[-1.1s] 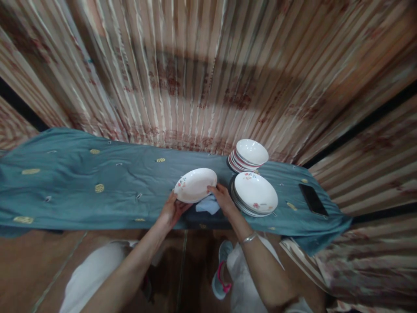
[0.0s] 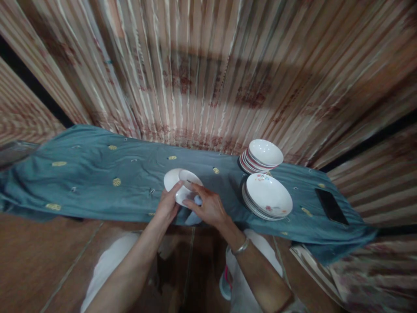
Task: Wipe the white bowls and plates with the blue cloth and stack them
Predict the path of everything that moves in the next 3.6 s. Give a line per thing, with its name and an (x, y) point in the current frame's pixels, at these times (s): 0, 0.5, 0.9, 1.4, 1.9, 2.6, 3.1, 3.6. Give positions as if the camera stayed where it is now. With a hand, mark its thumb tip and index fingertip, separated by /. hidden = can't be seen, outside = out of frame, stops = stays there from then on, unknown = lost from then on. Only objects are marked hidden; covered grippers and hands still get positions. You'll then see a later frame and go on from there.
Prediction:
white floral bowl: (182, 186) (198, 194) (200, 196) (200, 193) (200, 191) (201, 193) (203, 192) (204, 182)
light blue cloth: (194, 215) (218, 175) (187, 188) (191, 189) (183, 185) (193, 172) (203, 167) (212, 161)
left hand: (185, 181)/(183, 178) (199, 192)/(194, 181) (181, 180)/(192, 180) unknown
right hand: (184, 201)/(187, 186) (227, 165)/(215, 167) (186, 194)/(183, 183) (193, 188)/(187, 179) (185, 183)/(179, 179) (193, 168)/(195, 176) (211, 167)/(213, 177) (214, 157)/(215, 166)

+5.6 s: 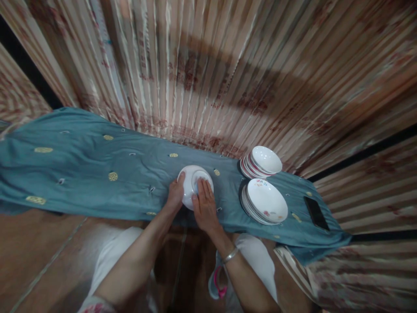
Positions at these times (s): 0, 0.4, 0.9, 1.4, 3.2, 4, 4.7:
light blue cloth: (198, 184) (189, 181) (197, 175) (204, 187) (217, 184) (206, 198) (194, 188)
right hand: (195, 196)/(198, 179) (188, 188)/(188, 171) (197, 175)/(197, 164) (206, 192)/(203, 179) (218, 178)/(211, 175) (203, 202)/(209, 186) (196, 196)/(199, 177)

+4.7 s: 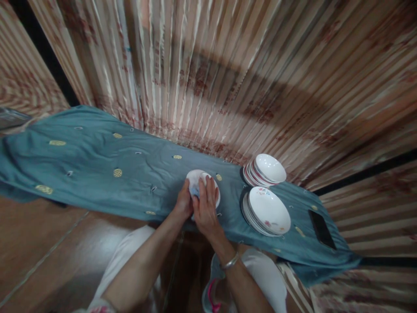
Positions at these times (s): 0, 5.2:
light blue cloth: (195, 190) (226, 182)
right hand: (196, 198)/(201, 179) (224, 171)/(220, 177)

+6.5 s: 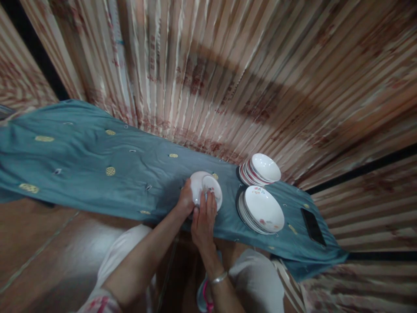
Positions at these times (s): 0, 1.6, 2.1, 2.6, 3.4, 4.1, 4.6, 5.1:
light blue cloth: (198, 204) (195, 181) (205, 173) (219, 185) (218, 207) (198, 216) (202, 196) hidden
left hand: (190, 179)/(201, 182) (190, 173)/(203, 172) (191, 174)/(203, 173) (193, 175)/(203, 176) (192, 177)/(199, 176) (191, 178)/(199, 178) unknown
right hand: (196, 209)/(202, 191) (197, 172)/(193, 175) (208, 168)/(202, 172) (222, 178)/(214, 177) (225, 198)/(223, 192) (204, 211)/(215, 196) (200, 210)/(197, 191) (191, 192)/(184, 185)

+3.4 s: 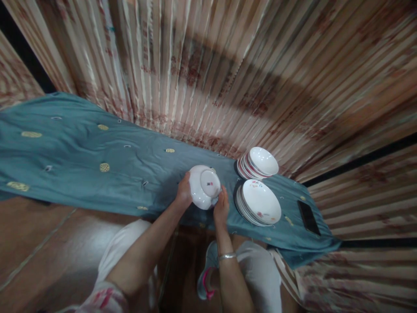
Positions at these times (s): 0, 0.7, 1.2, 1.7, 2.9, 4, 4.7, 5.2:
light blue cloth: (216, 201) (196, 210) (199, 191) hidden (210, 177) (192, 174) (216, 182) (213, 187)
right hand: (222, 193)/(221, 186) (202, 206)/(213, 191) (197, 205)/(194, 186) (189, 187)/(180, 180) (213, 181)/(211, 172) (193, 172)/(190, 166) (218, 180)/(216, 173) (212, 195)/(214, 182)

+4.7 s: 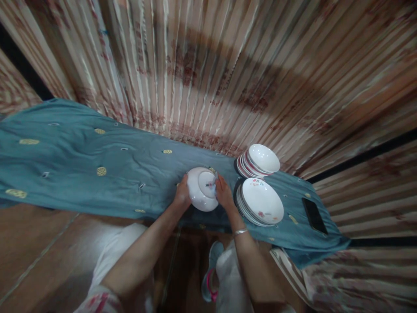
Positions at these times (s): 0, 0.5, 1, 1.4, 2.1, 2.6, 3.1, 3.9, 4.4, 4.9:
light blue cloth: (215, 182) (212, 187) (193, 186) (199, 176) (200, 167) (215, 176) (218, 186) (195, 192) hidden hidden
right hand: (217, 180)/(215, 173) (210, 196)/(213, 183) (196, 190)/(192, 178) (196, 182)/(200, 169) (201, 163)/(198, 169) (218, 171)/(214, 175) (218, 188)/(219, 182) (195, 201)/(200, 183) (189, 189)/(183, 176) (189, 190)/(183, 179)

